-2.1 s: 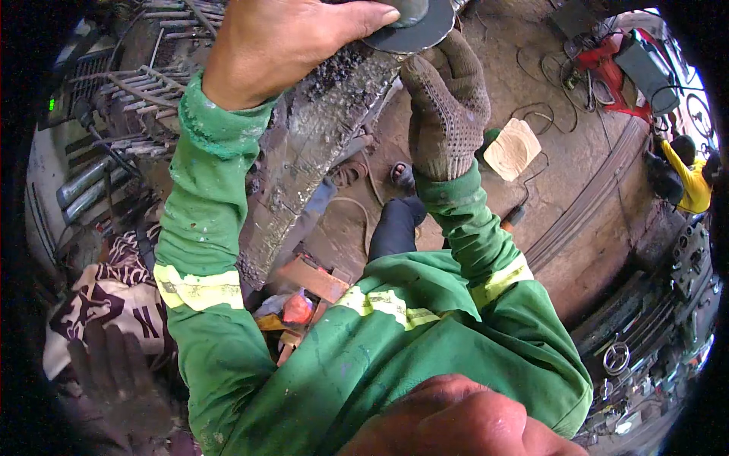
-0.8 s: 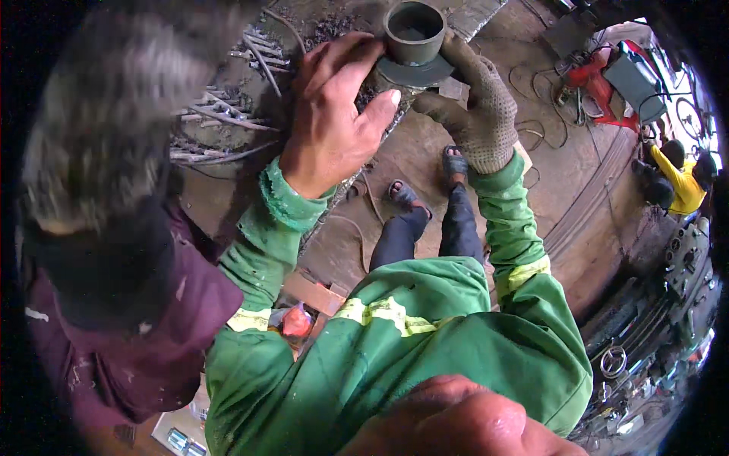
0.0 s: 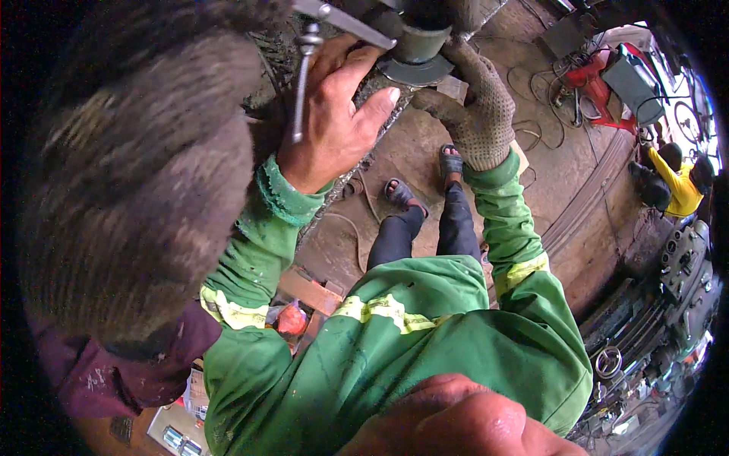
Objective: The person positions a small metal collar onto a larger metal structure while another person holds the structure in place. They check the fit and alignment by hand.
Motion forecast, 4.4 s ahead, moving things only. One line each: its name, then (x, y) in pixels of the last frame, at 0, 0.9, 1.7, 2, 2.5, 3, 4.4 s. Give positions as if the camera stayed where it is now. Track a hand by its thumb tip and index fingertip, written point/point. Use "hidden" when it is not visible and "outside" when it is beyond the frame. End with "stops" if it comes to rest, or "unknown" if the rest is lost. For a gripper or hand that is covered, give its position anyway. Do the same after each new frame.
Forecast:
left hand: (392, 88)/(385, 45) (274, 227)/(260, 209) (263, 221)/(249, 209) (262, 226)/(250, 215) (262, 227)/(250, 216) (263, 225)/(250, 214) (263, 220)/(251, 208)
right hand: (417, 102)/(447, 40) (423, 204)/(434, 182) (411, 209)/(416, 191) (412, 212)/(415, 199) (411, 212)/(416, 203) (409, 211)/(412, 200) (401, 211)/(410, 198)

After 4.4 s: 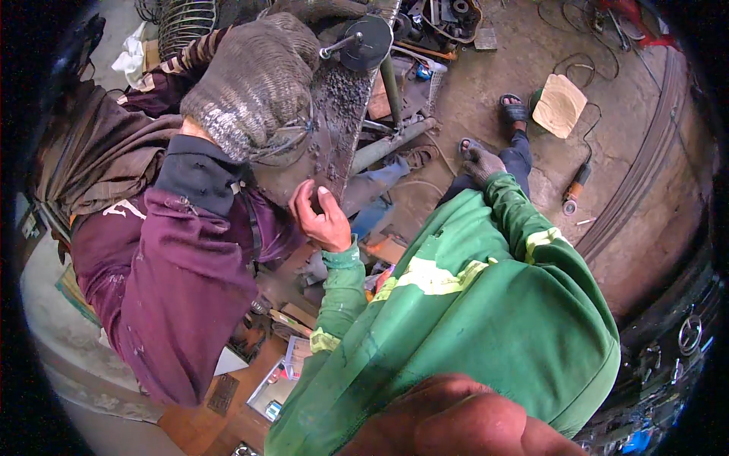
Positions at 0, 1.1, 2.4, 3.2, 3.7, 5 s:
right hand: (462, 165)/(471, 152) (464, 165)/(471, 152) (467, 158)/(468, 147) (465, 159)/(467, 142) (433, 108)/(429, 97) (397, 43)/(377, 37)

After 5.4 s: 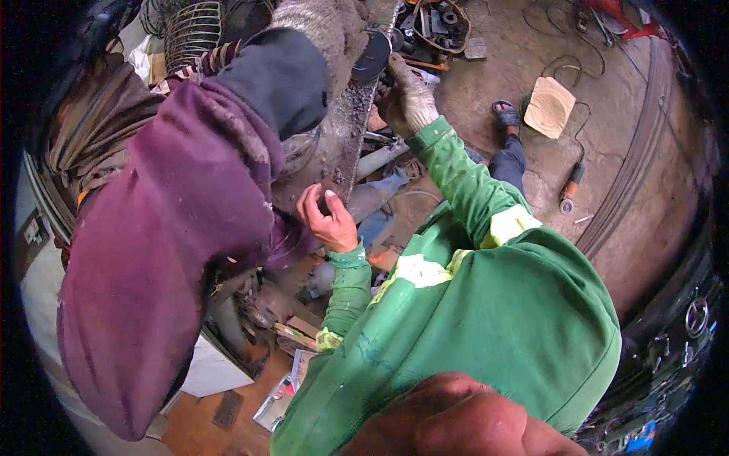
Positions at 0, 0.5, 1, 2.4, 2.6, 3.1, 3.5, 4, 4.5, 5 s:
short metal pipe collar: hidden hidden hidden hidden outside outside outside outside (349, 53) (355, 43)
right hand: (392, 57)/(377, 51) (390, 56)/(380, 48) (390, 59)/(379, 51) (385, 61)/(373, 51) (404, 50)/(403, 41) (458, 56)/(456, 47) (495, 140)/(494, 128) (491, 124)/(490, 114) (370, 84)/(391, 22) (379, 74)/(406, 23)

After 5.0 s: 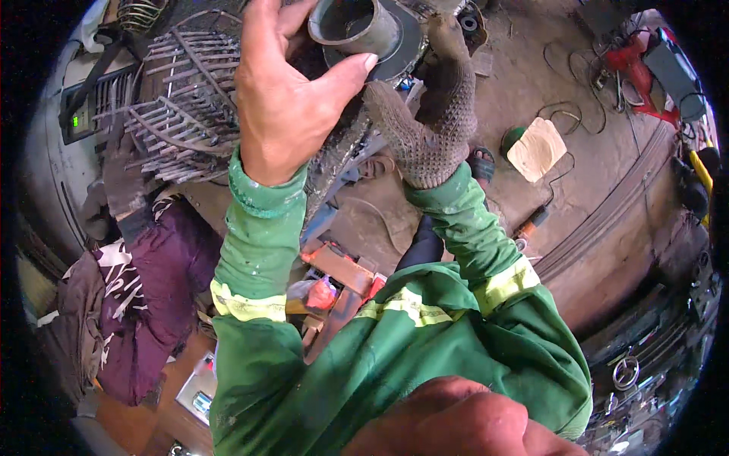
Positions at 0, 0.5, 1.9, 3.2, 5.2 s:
short metal pipe collar: (353, 23) (347, 24) (383, 38) (382, 74) (388, 67)
left hand: (373, 50)/outside (365, 46)/outside (298, 70)/(263, 20) (318, 91)/(284, 46) (315, 101)/(274, 34)
right hand: (375, 86)/(450, 23) (366, 84)/(440, 24) (443, 63)/(455, 30) (422, 58)/(434, 41) (428, 78)/(434, 47)

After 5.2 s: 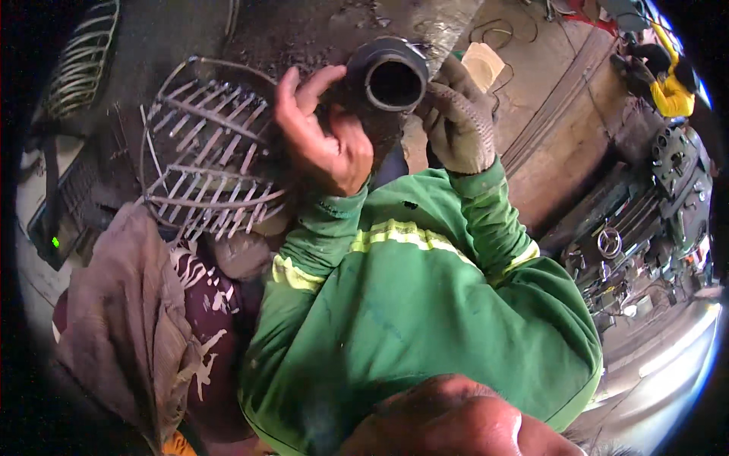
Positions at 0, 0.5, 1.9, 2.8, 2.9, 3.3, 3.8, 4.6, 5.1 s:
left hand: (345, 118)/(293, 68) (338, 120)/(292, 69) (389, 110)/(332, 49) (376, 109)/(313, 51) (365, 111)/(303, 55) (351, 110)/(297, 59) (352, 110)/(303, 51) (351, 119)/(300, 63) (355, 119)/(308, 64)
right hand: (430, 88)/(419, 51) (428, 75)/(423, 48) (426, 83)/(421, 61) (429, 78)/(419, 56) (429, 83)/(419, 61) (426, 71)/(417, 51) (417, 64)/(416, 41) (419, 72)/(414, 57) (418, 73)/(413, 52)

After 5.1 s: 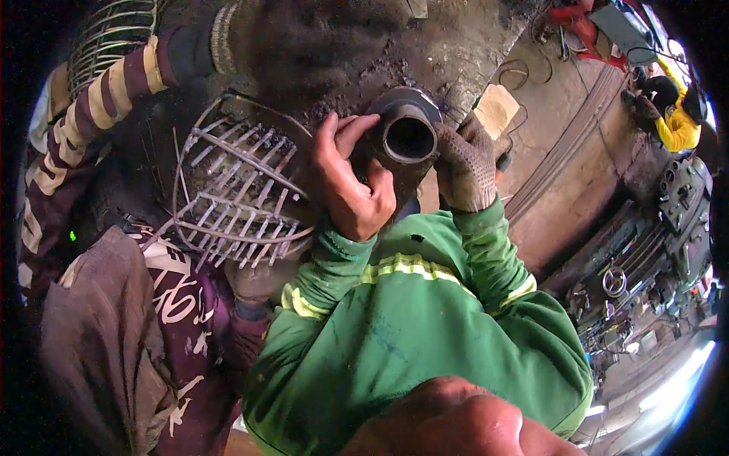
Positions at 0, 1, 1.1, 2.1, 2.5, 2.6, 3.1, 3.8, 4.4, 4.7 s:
short metal pipe collar: (408, 133) (406, 130) (406, 130) (407, 134) (408, 135) (407, 135) (405, 136) (408, 132) (413, 125) (413, 119)
right hand: (436, 126)/(432, 103) (434, 123)/(432, 101) (433, 125)/(433, 104) (432, 125)/(435, 95) (434, 122)/(436, 100) (435, 123)/(437, 102) (435, 126)/(436, 102) (434, 123)/(435, 104) (447, 124)/(441, 100) (451, 126)/(443, 92)

